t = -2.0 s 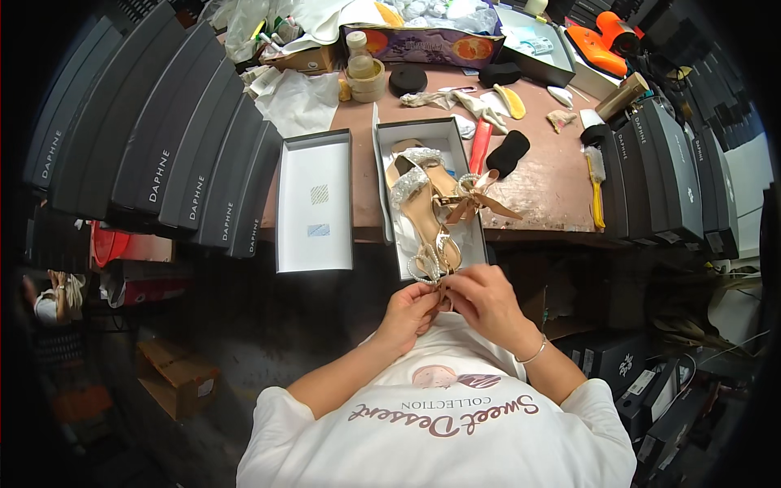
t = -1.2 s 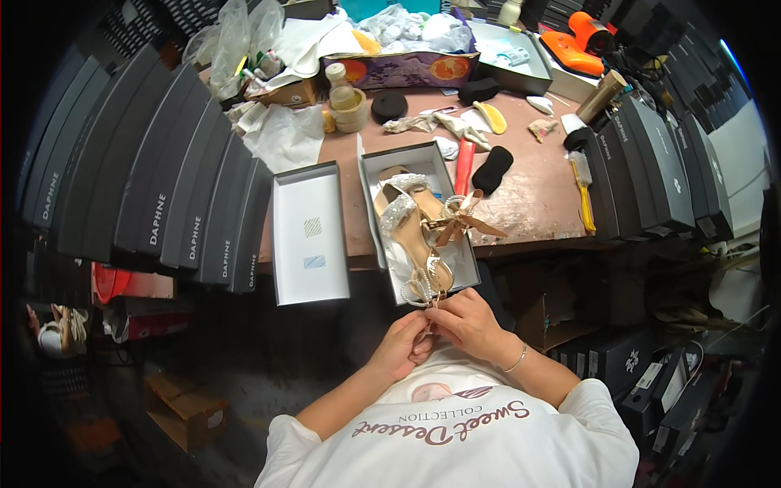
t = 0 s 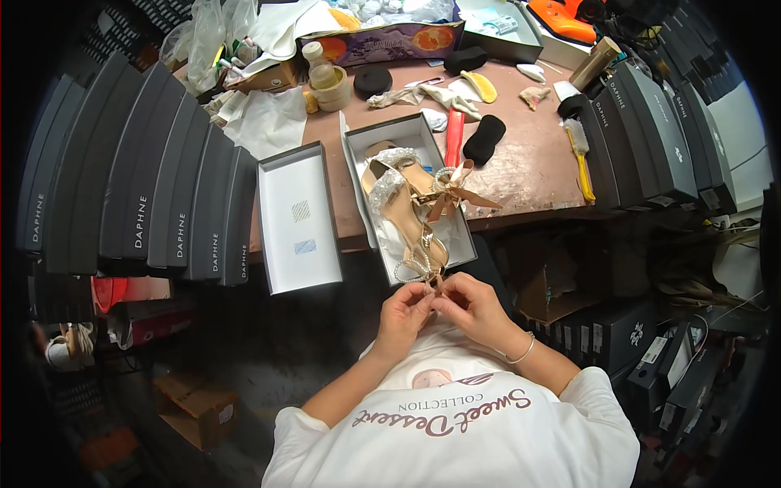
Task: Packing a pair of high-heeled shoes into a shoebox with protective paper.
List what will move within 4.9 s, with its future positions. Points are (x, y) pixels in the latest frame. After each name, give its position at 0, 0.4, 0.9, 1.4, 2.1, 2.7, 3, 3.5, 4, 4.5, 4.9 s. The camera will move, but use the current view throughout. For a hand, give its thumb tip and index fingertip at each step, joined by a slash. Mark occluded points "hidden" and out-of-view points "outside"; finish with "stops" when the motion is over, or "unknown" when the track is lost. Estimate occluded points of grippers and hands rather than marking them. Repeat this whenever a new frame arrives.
left hand: (431, 295)/(434, 292) (432, 296)/(436, 297) (438, 300)/(442, 301) (430, 295)/(436, 299) (416, 281)/(417, 269) (406, 302)/(402, 288) (385, 302)/(398, 302) (419, 270)/(428, 248) (427, 272)/(430, 259) (425, 267)/(423, 250) (422, 278)/(427, 248)
right hand: (438, 303)/(445, 298) (453, 306)/(447, 296) (461, 318)/(464, 311) (496, 313)/(491, 303) (464, 271)/(459, 266) (457, 275)/(452, 254) (458, 268)/(458, 260) (450, 297)/(444, 287) (436, 260)/(435, 244) (438, 249)/(441, 242) (439, 272)/(433, 257)

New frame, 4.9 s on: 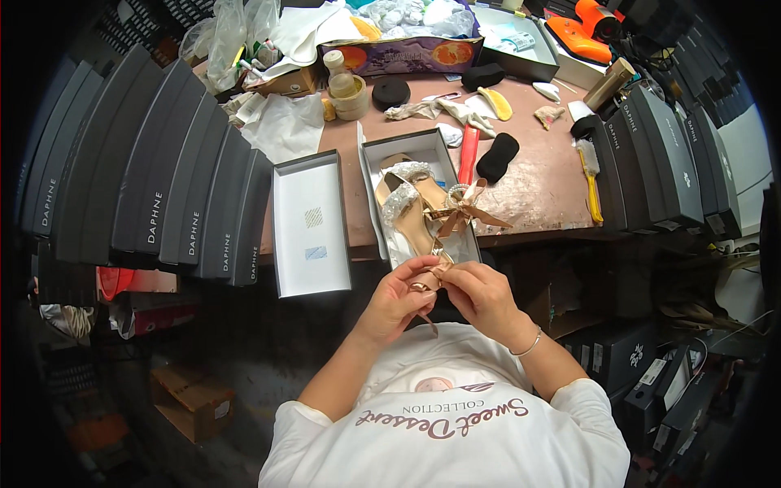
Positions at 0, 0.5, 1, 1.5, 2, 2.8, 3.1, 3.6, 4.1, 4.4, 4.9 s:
gold high-heeled sandal with ribbon: (412, 226) (412, 226) (412, 225) (414, 226) (414, 227) (415, 227) (414, 233) (422, 219) (364, 228) (366, 239) (328, 200)
gold high-heeled sandal with ribbon: (434, 194) (434, 194) (434, 194) (434, 194) (434, 194) (434, 194) (434, 194) (434, 194) (434, 194) (414, 195) (437, 181)
left hand: (431, 291)/(437, 262) (435, 290)/(434, 262) (438, 277)/(436, 265) (428, 292)/(429, 280) (419, 292)/(424, 283) (418, 297)/(417, 303) (396, 298)/(389, 272) (400, 262)/(395, 209) (311, 183)/(350, 175) (314, 189)/(355, 183) (329, 194)/(354, 178)
right hand: (448, 287)/(443, 272) (445, 290)/(447, 265) (447, 287)/(445, 280) (447, 288)/(442, 281) (455, 286)/(455, 278) (493, 245)/(491, 243) (471, 290)/(485, 234) (443, 222)/(436, 211) (489, 207)/(482, 176) (433, 234)/(419, 214) (425, 124)/(402, 109)

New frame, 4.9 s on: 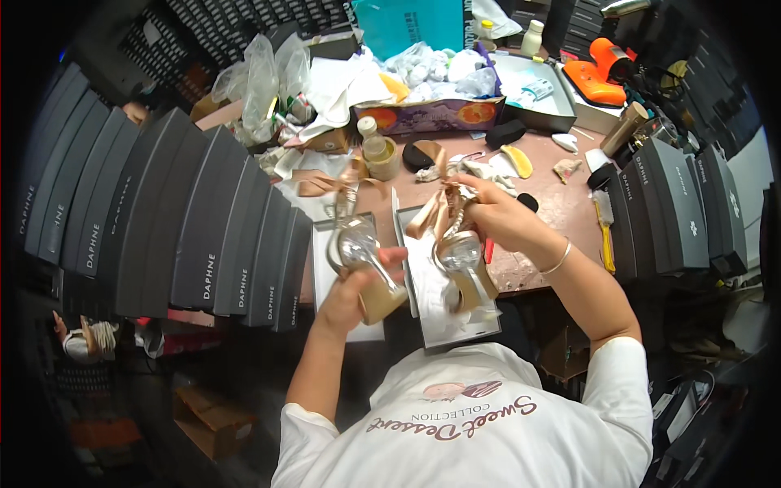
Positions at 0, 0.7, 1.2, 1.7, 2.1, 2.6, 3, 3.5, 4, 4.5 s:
gold high-heeled sandal with ribbon: (370, 271) (400, 329) (415, 322) (403, 325) (412, 310) (381, 316) (490, 304) (534, 283) (479, 289) (456, 278)
gold high-heeled sandal with ribbon: (464, 259) (495, 321) (482, 291) (457, 297) (567, 232) stops
white tissue shoe bag: (426, 274) (426, 274) (426, 274) (426, 274) (426, 274) (426, 274) (438, 270) (415, 204) (404, 202) (408, 219)
left hand: (372, 271)/(393, 254) (380, 289)/(407, 298) (401, 281)/(436, 272) (381, 274)/(419, 266) (403, 291)/(422, 251) (433, 352)/(445, 321) (414, 254)/(428, 237) (365, 178)/(370, 168) (402, 201)/(399, 196) (382, 252)/(380, 242)
right hand: (455, 208)/(435, 192) (496, 264)/(480, 263) (490, 271)/(479, 269) (467, 268)/(449, 264) (573, 221)/(569, 210) (470, 292)/(445, 256) (518, 339)/(493, 305) (551, 323)/(534, 284) (538, 332)/(489, 292) (490, 279)/(448, 278)

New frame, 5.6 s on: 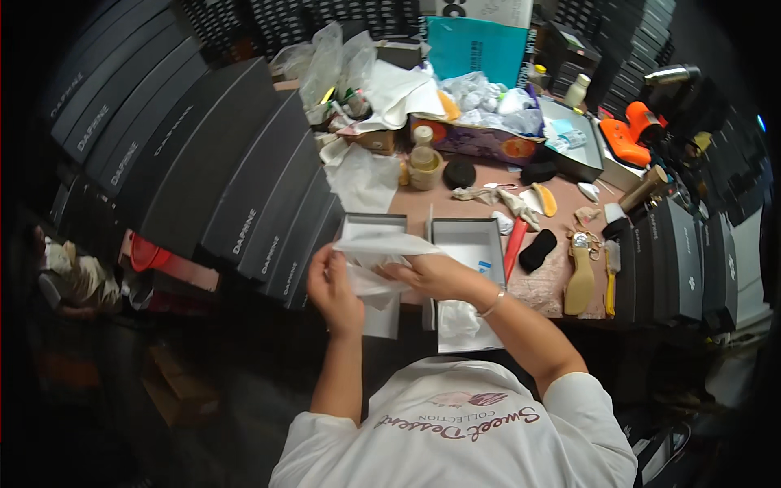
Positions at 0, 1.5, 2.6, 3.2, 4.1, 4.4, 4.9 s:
white tissue shoe bag: (378, 260) (557, 286) (558, 286) (515, 249) stops
crumpled white tissue paper: (459, 321) (459, 321) (386, 308) (348, 284) (364, 270) stops
long white paper divider strip: (430, 238) (430, 238) (421, 268) (367, 225) (420, 236) stops
white printed paper tags: hidden hidden (456, 319) (449, 317) (455, 303) (477, 284) hidden
left hand: (348, 257)/(354, 252) (481, 326)/(483, 278) (403, 284)/(414, 267) (369, 258)/(363, 241) (439, 310)/(430, 282) (446, 309)/(436, 284) (448, 323)/(438, 298)
right hand: (395, 275)/(387, 265) (557, 292)/(551, 276) (550, 303)/(550, 288) (459, 320)/(464, 297) (454, 325)/(449, 306) (484, 285)/(478, 275) (478, 269)/(476, 263)

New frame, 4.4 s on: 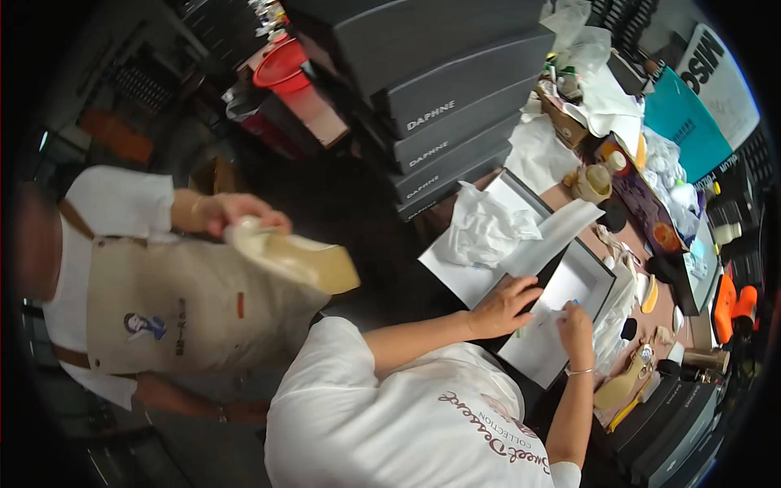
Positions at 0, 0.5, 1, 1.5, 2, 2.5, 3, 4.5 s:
white printed paper tags: (559, 316) hidden hidden hidden (538, 325) (538, 326) hidden (595, 238)
small blue and white packet: (574, 304) hidden hidden hidden hidden hidden hidden (594, 224)
left hand: (528, 317)/(539, 290) (518, 329)/(529, 303) stops
right hand: (562, 321)/(565, 309) (566, 303)/(568, 297) (564, 311)/(564, 303) (555, 322)/(555, 311) (542, 332)/(542, 319) (542, 331)/(541, 320) unknown

